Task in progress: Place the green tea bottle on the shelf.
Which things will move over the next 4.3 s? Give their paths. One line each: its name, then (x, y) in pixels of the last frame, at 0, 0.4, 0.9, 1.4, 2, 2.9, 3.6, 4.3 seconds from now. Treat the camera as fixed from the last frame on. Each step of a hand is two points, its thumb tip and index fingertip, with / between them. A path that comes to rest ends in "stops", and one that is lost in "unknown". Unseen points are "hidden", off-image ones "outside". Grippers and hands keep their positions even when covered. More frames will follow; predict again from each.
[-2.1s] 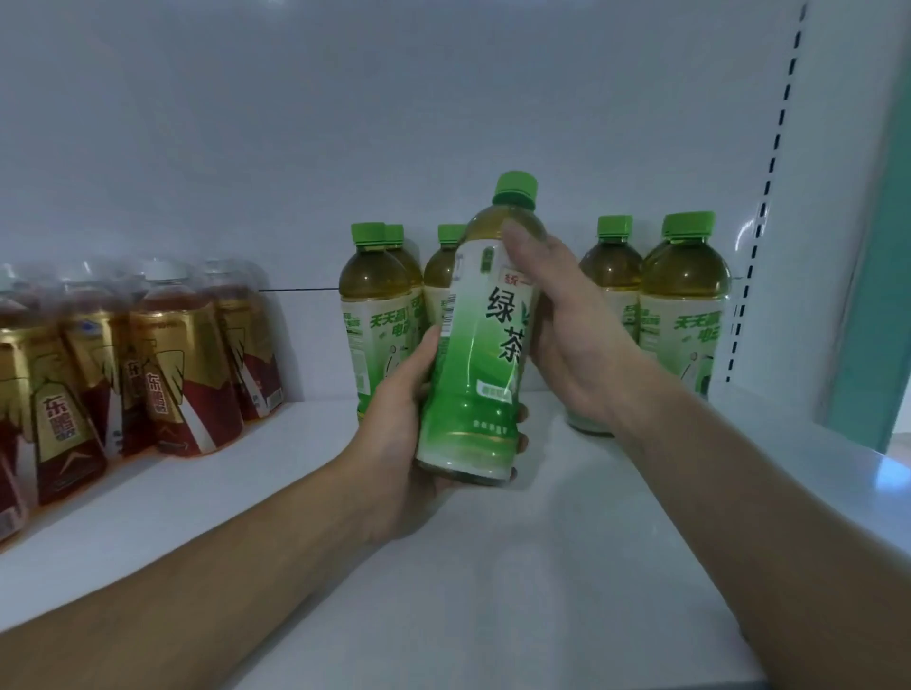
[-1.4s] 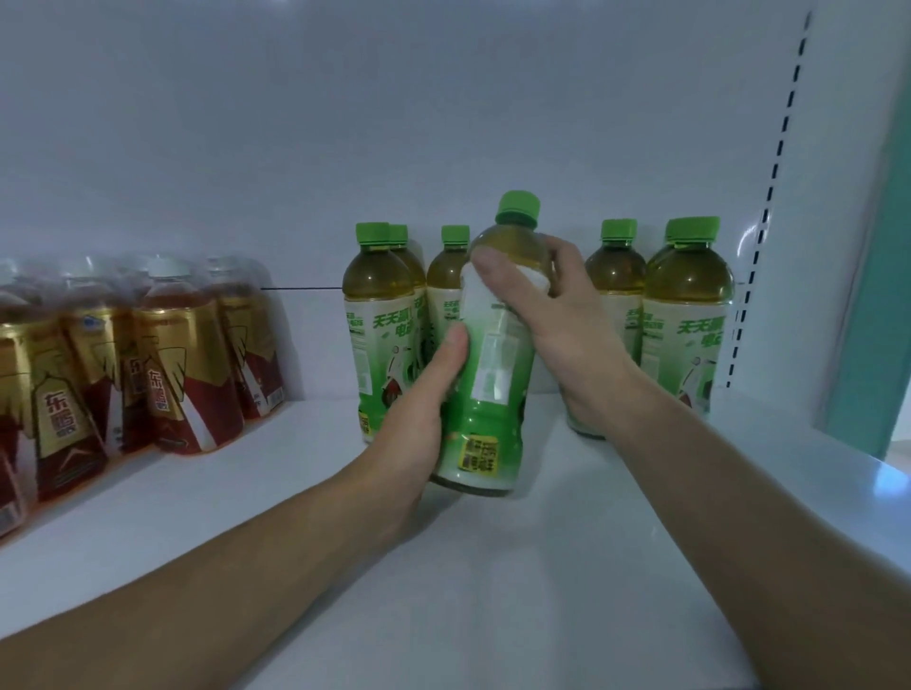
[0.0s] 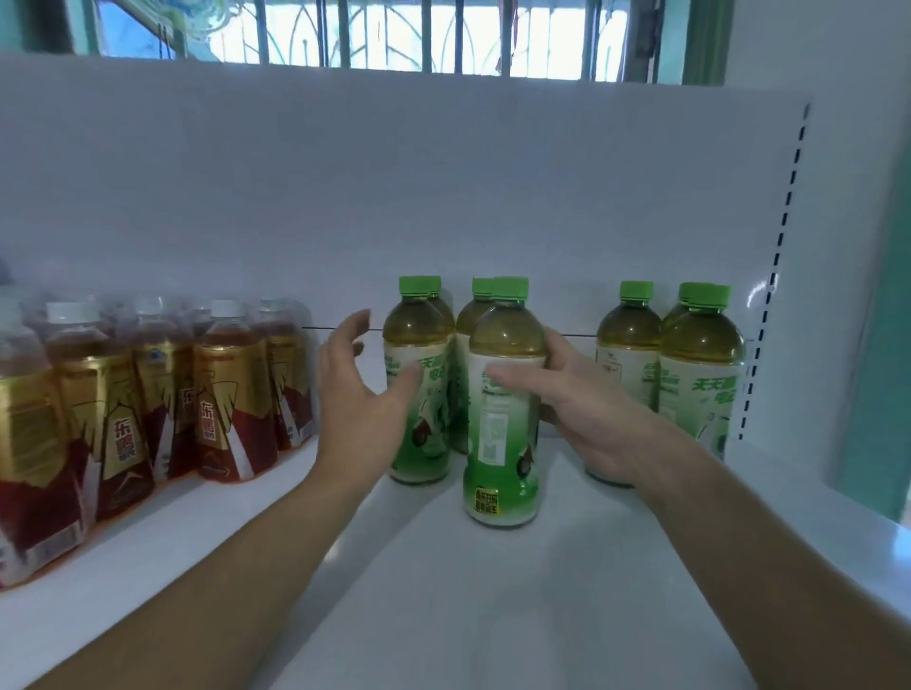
green tea bottle: (504, 405) (499, 405) (486, 383) (490, 377) stops
green tea bottle: (699, 384) (699, 384) (699, 384) (699, 384) (709, 369) (646, 335) (667, 378) (657, 382)
left hand: (418, 357)/(371, 309) (427, 413)/(394, 353) (436, 415)/(401, 373) (498, 387)/(492, 329) (678, 460)/(624, 401) (641, 423)/(604, 384) (592, 385)/(676, 450) (615, 408)/(657, 441)
right hand: (481, 382)/(490, 333) (471, 437)/(477, 402) (462, 428)/(468, 390) (571, 353)/(584, 314) (680, 335)/(699, 351) (651, 317)/(632, 293) (711, 294)/(660, 286) (697, 292)/(647, 292)

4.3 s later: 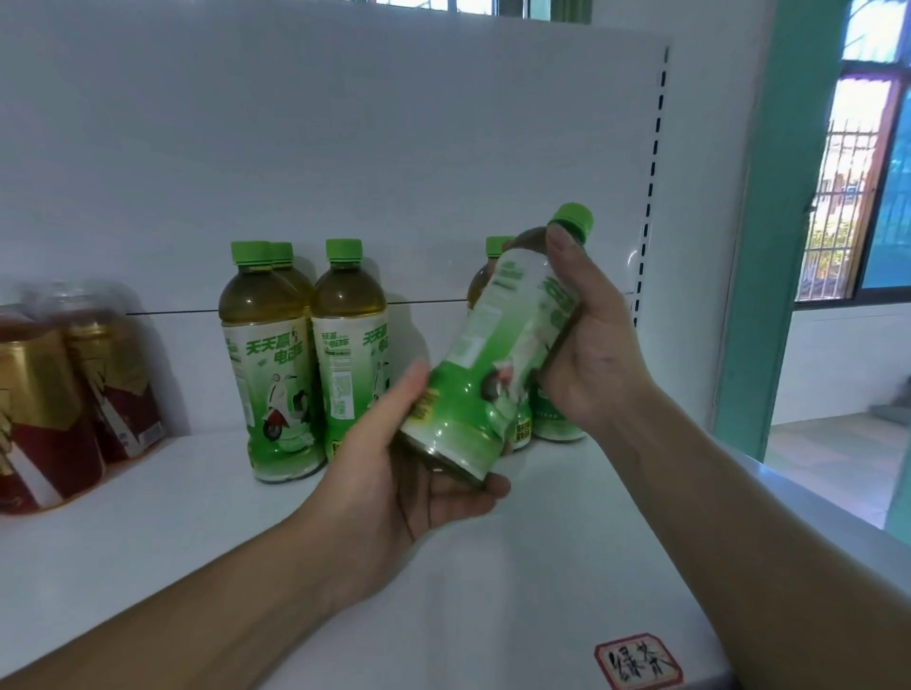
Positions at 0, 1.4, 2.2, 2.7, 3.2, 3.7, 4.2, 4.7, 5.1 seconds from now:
green tea bottle: (498, 341) (484, 366) (454, 362) (435, 360) (441, 387) (257, 400) (239, 395) (231, 394) (231, 394)
green tea bottle: (490, 289) (490, 289) (490, 289) (490, 289) (490, 289) (490, 289) (436, 364) (470, 315) (485, 381)
left hand: (447, 375)/(507, 406) (438, 358)/(534, 417) (446, 356)/(525, 405) (490, 460)/(467, 364) (486, 456)/(450, 363) (300, 450)/(254, 362) (265, 439)/(183, 330) (513, 389)/(476, 343) (488, 404)/(512, 415)
right hand: (526, 235)/(504, 244) (488, 256)/(489, 238) unknown

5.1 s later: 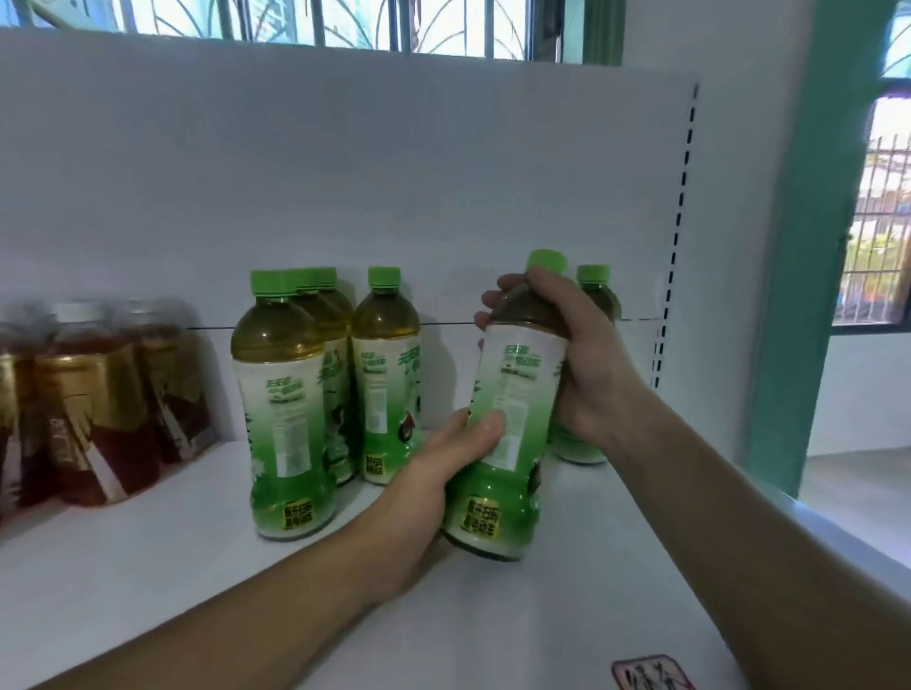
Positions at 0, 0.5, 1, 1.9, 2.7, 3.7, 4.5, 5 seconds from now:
green tea bottle: (512, 405) (513, 405) (510, 391) (494, 398) (488, 391) (484, 399) (489, 397) (521, 380)
left hand: (513, 426)/(535, 436) (493, 388)/(539, 415) (476, 367)/(526, 385) (468, 378)/(513, 405) (460, 368)/(493, 378) (448, 383)/(506, 426) (478, 385)/(514, 403) (448, 367)/(535, 410)
right hand: (520, 276)/(494, 288) (522, 268)/(498, 288) (523, 258)/(489, 279) (513, 278)/(471, 295) (495, 298)/(495, 281) (495, 299)/(473, 294) (488, 285)/(484, 289) (524, 270)/(479, 338)

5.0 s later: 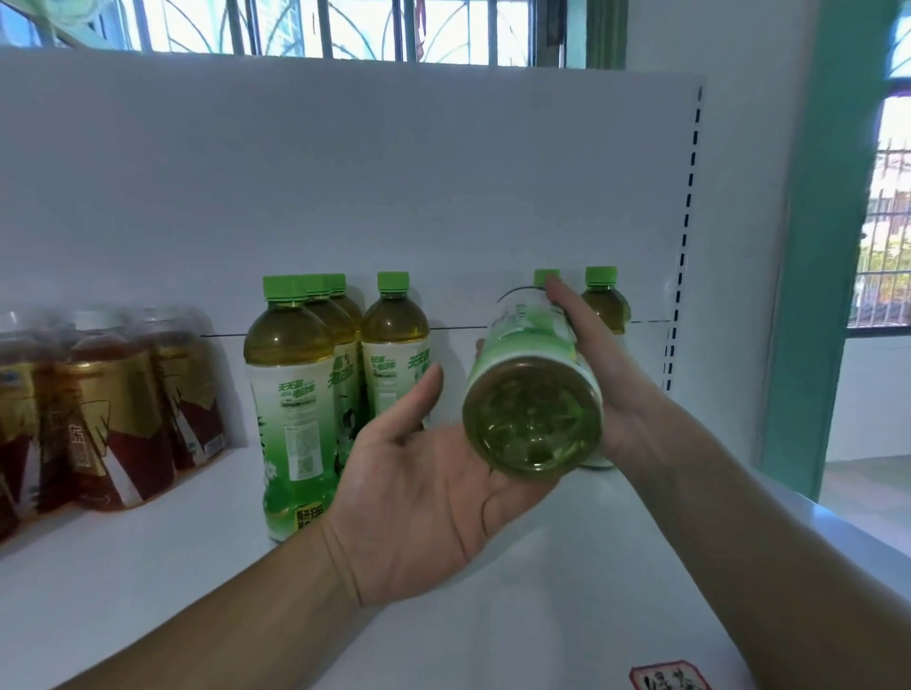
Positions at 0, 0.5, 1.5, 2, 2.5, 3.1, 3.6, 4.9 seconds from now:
green tea bottle: (295, 410) (295, 410) (273, 411) (282, 410) (297, 405) stops
green tea bottle: (532, 381) (511, 375) (401, 414) (370, 403) (382, 400) stops
green tea bottle: (602, 349) (602, 349) (602, 349) (602, 349) (602, 349) (595, 370) (572, 361) (610, 377)
left hand: (460, 369)/(547, 412) (503, 458)/(484, 387) (301, 426)/(247, 350) (305, 434)/(265, 356) (439, 413)/(448, 352) (603, 452)/(585, 408) (612, 431)/(573, 374) (601, 383)/(624, 410)
right hand: (533, 272)/(489, 341) (483, 359)/(487, 294) (395, 478)/(402, 428) (347, 471)/(397, 418) (568, 359)/(589, 331) (579, 378)/(602, 362) (557, 369)/(579, 350) (623, 323)/(610, 298)

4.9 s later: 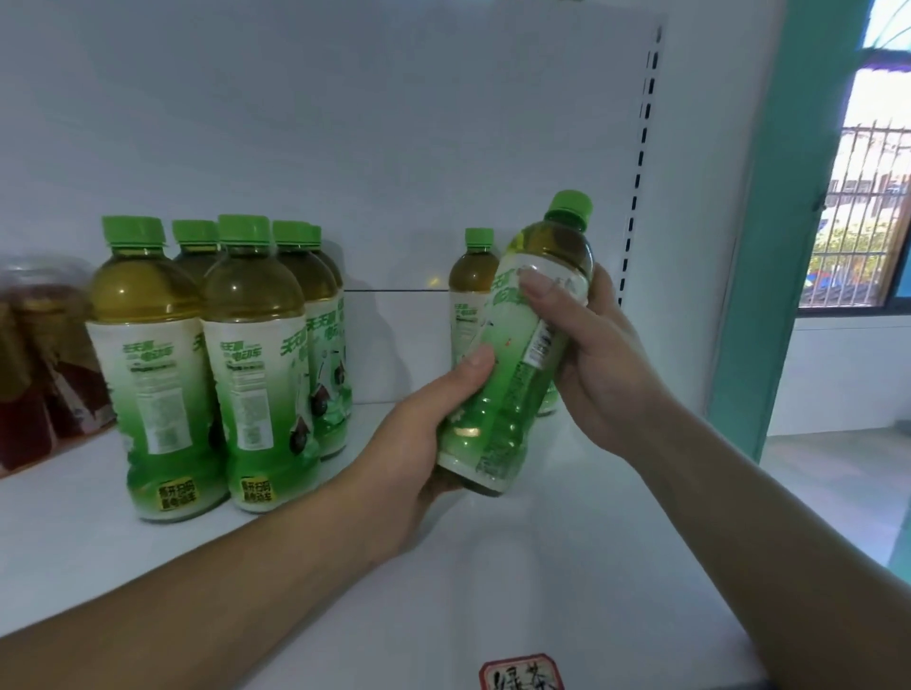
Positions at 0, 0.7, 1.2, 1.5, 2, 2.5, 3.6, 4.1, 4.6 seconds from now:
green tea bottle: (518, 346) (523, 343) (523, 357) (524, 357) (521, 357) (504, 367) (537, 321) (484, 317) (515, 365)
left hand: (490, 351)/(528, 382) (511, 349)/(542, 368) (508, 350)/(542, 392) (510, 348)/(544, 377) (504, 344)/(544, 388) (494, 338)/(549, 390) (532, 408)/(502, 365) (504, 413)/(485, 338) (534, 445)/(521, 384)
right hand: (526, 284)/(531, 259) (523, 284)/(533, 258) (514, 278)/(533, 266) (499, 299)/(545, 259) (496, 280)/(523, 256) (510, 287)/(500, 268) (514, 288)/(542, 240) (485, 332)/(494, 241) (512, 311)/(512, 280)

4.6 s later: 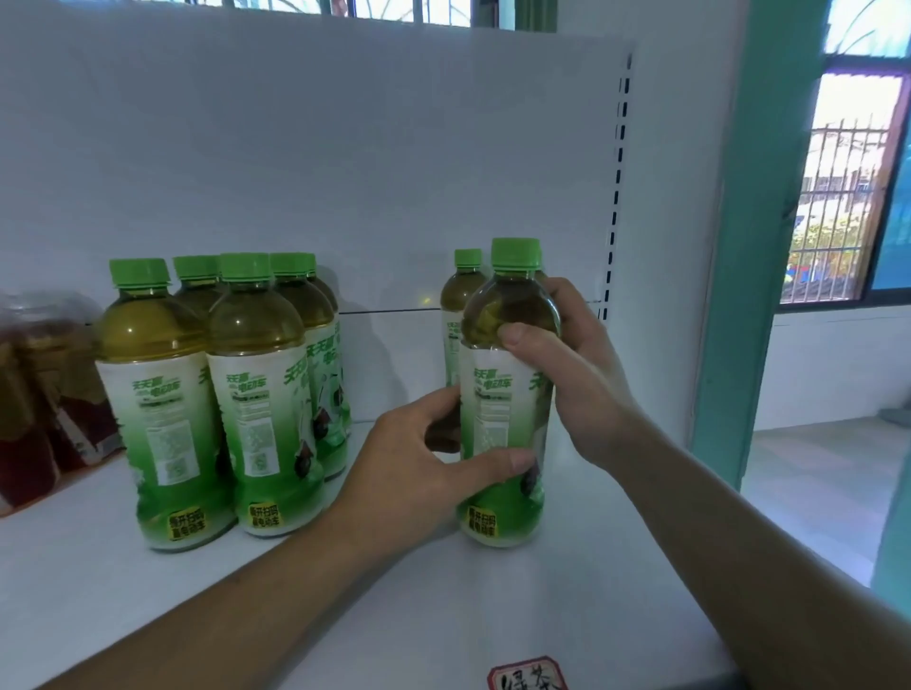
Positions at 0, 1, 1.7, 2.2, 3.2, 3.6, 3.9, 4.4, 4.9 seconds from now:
green tea bottle: (507, 396) hidden outside outside hidden hidden hidden hidden hidden
green tea bottle: (535, 383) (535, 383) (535, 383) (535, 383) (535, 383) (535, 383) (535, 383) (525, 338) (521, 287)

